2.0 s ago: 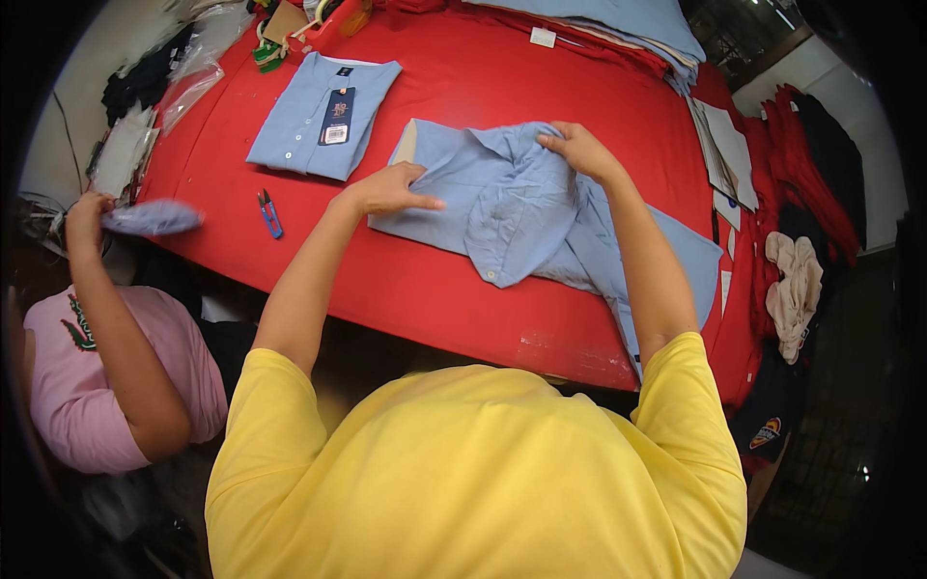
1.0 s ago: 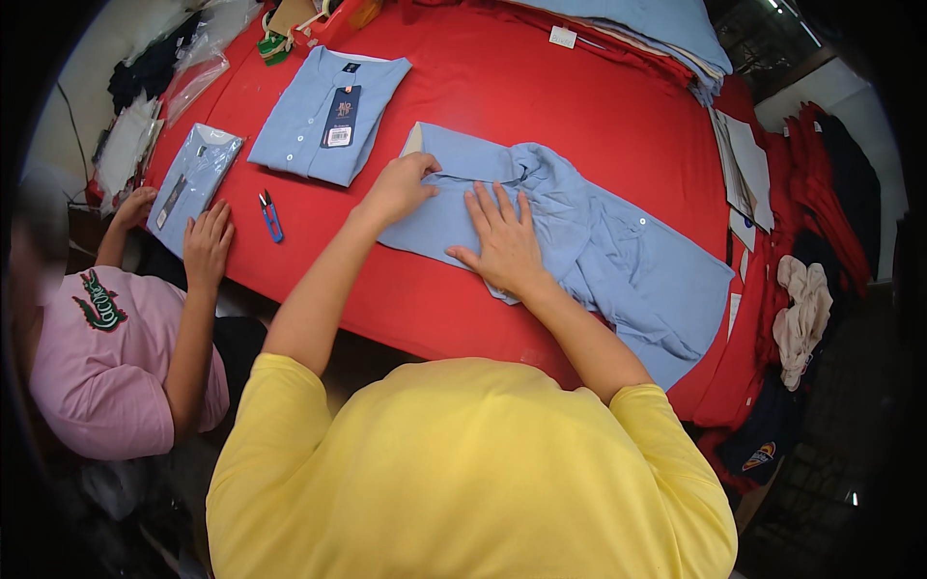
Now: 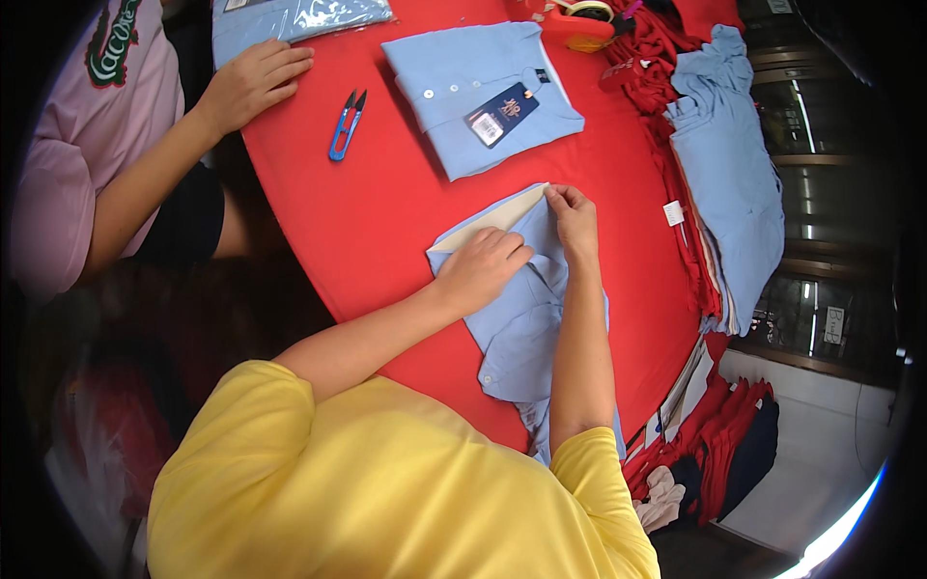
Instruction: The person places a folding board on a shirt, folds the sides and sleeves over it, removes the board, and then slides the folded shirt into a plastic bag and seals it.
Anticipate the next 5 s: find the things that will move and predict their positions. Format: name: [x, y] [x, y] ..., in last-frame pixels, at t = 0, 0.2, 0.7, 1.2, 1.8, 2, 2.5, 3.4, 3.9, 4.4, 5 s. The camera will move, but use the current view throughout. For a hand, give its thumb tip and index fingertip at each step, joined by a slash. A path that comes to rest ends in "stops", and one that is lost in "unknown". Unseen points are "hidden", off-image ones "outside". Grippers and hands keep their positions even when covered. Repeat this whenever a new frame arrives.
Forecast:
light blue shirt: [539, 330] [530, 330] [543, 339] [553, 372] [559, 382] [554, 374] [553, 376] [555, 362] [553, 355] [559, 358] [560, 367]
left hand: [506, 263]/[528, 254] [505, 263]/[526, 254] [509, 250]/[522, 237] [504, 229]/[513, 210] [502, 214]/[507, 199] [500, 209]/[504, 196] [496, 215]/[499, 202] [504, 226]/[515, 219] [503, 224]/[515, 219] [508, 228]/[516, 223] [492, 225]/[504, 229]
right hand: [551, 186]/[545, 191] [550, 185]/[545, 192] [568, 294]/[563, 284] [547, 487]/[554, 481] [607, 471]/[610, 469] [621, 446]/[619, 447] [591, 446]/[604, 444] [646, 417]/[645, 411] [588, 392]/[592, 383] [607, 374]/[614, 367] [568, 427]/[573, 413]

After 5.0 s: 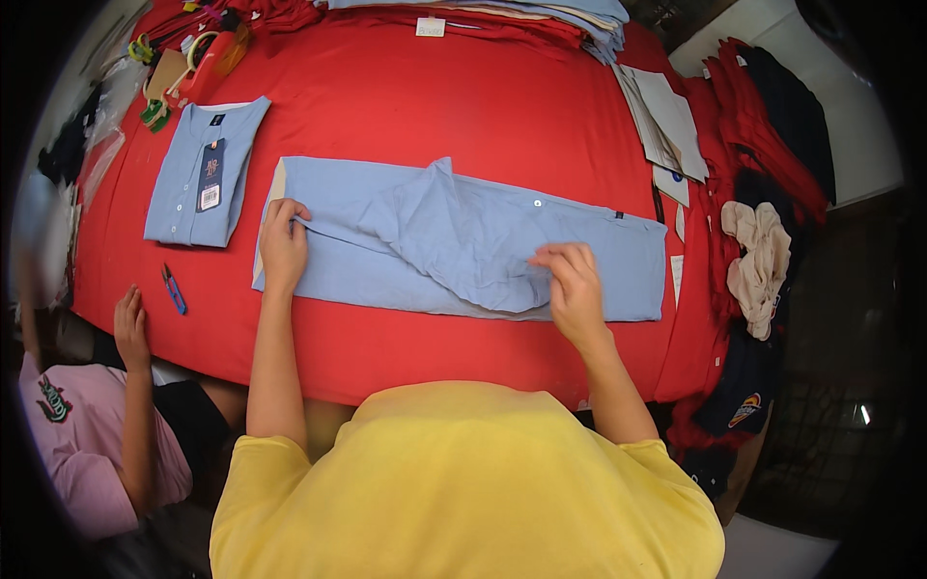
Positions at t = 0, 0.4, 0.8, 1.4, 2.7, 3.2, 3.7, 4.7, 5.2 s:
light blue shirt: [461, 243] [462, 244] [462, 243] [472, 250] [478, 250] [432, 239] [431, 241] [429, 238] [340, 227]
left hand: [295, 226]/[302, 218] [292, 224]/[299, 219] [292, 225]/[300, 220] [292, 225]/[299, 218] [499, 266]/[516, 236] [466, 217]/[463, 196] [464, 273]/[468, 235] [494, 267]/[472, 214] [273, 220]/[263, 207]
right hand: [543, 279]/[528, 263] [491, 267]/[504, 221] [456, 277]/[451, 253] [438, 266]/[450, 216] [658, 273]/[667, 241] [462, 289]/[464, 247] [567, 274]/[581, 260] [571, 244]/[574, 242] [427, 236]/[429, 221]

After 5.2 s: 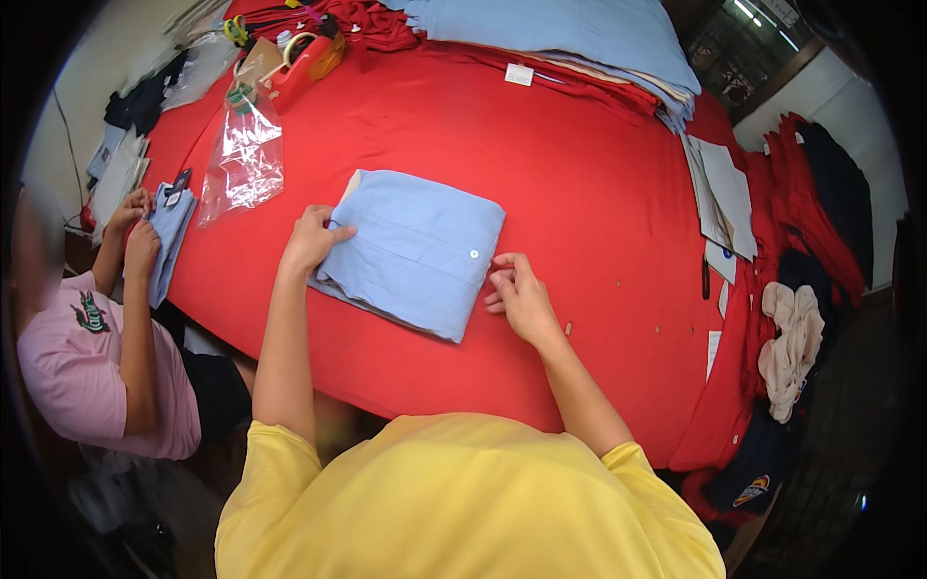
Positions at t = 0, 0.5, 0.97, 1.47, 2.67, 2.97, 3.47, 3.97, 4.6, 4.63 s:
light blue shirt: [410, 250] [458, 237] [487, 249] [494, 256] [493, 267] stops
left hand: [347, 228]/[339, 214] [397, 261]/[383, 256] [419, 229]/[399, 230] [421, 286]/[411, 275] [467, 188]/[447, 201] [426, 288]/[408, 290] [417, 305]/[412, 308] [417, 318]/[404, 312] [410, 320]/[395, 309] [410, 321]/[395, 310]
right hand: [492, 276]/[495, 262] [505, 239]/[534, 208] [484, 243]/[519, 201] [482, 209]/[505, 169] [558, 222]/[574, 211] [542, 320]/[549, 328] [538, 329]/[534, 337] [530, 338]/[536, 351] [524, 350]/[545, 354] [523, 350]/[544, 354]

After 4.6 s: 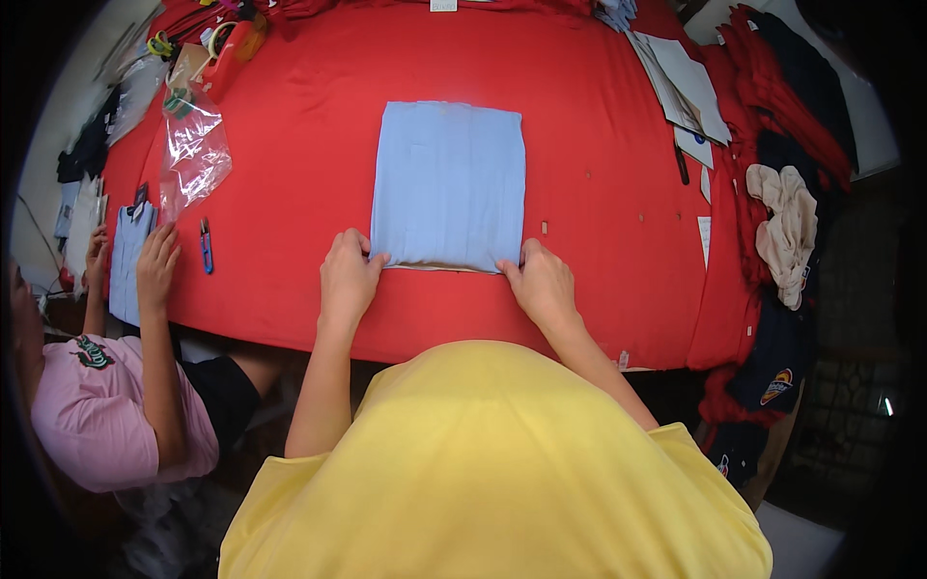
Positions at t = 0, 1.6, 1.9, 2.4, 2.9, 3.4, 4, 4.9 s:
light blue shirt: [449, 185] [475, 227] [480, 225] [481, 223] [476, 232] [477, 229] stops
left hand: [380, 256]/[362, 248] [421, 142]/[416, 144] [526, 144]/[517, 134] [537, 140]/[533, 140] [529, 146]/[526, 149] [511, 126]/[507, 124] [418, 147]/[417, 146] [461, 151]/[474, 144]
right hand: [502, 260]/[525, 260] [532, 145]/[535, 147] [545, 137]/[543, 143] [548, 144]/[547, 150] [540, 148]/[539, 157] [533, 171]/[535, 152] [538, 153]/[537, 154] [538, 153]/[544, 144]

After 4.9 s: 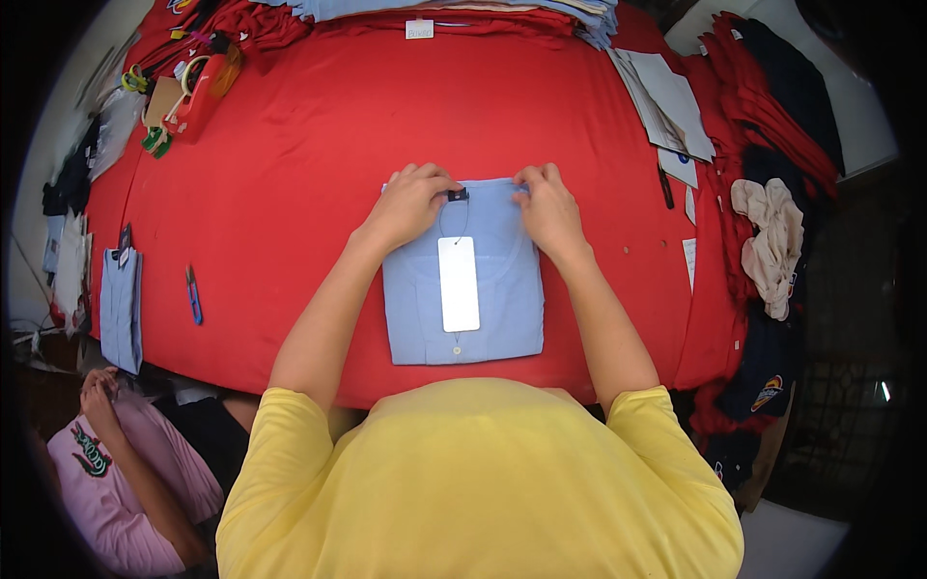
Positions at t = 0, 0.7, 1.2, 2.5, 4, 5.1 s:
clear plastic bag: hidden hidden hidden hidden [538, 387] [520, 440]
left hand: [440, 197]/[454, 188] [400, 190]/[396, 186] [438, 187]/[435, 181] [448, 181]/[448, 180] [403, 222]/[393, 222] [472, 443]/[446, 363]
right hand: [519, 195]/[525, 184] [527, 190]/[530, 195] [524, 188]/[533, 197] [509, 224]/[504, 218] [579, 370]/[587, 343] [546, 406]/[542, 414]

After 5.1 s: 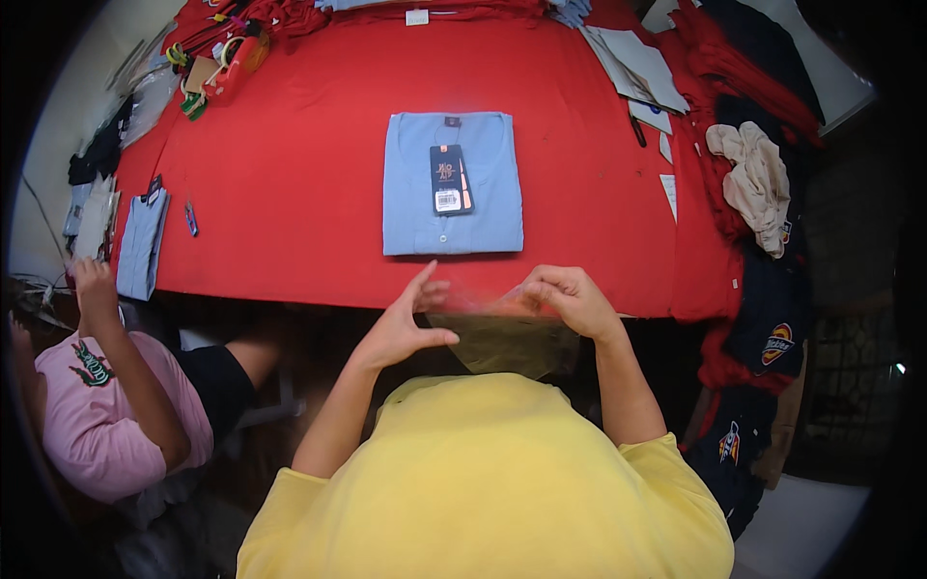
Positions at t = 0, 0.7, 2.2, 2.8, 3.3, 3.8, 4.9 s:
clear plastic bag: [504, 330] [455, 303] [459, 270] [455, 263] [457, 248] [456, 240] [454, 215]
left hand: [457, 340]/[434, 263] [404, 304]/[383, 301] [391, 222]/[390, 203] [394, 209]/[399, 197] [394, 182]/[388, 180] [396, 174]/[397, 166] [380, 123]/[388, 123]
right hand: [526, 287]/[525, 301] [537, 265]/[529, 262] [521, 222]/[525, 215] [518, 220]/[521, 212] [514, 196]/[512, 188] [467, 188]/[462, 163] [516, 124]/[510, 128]

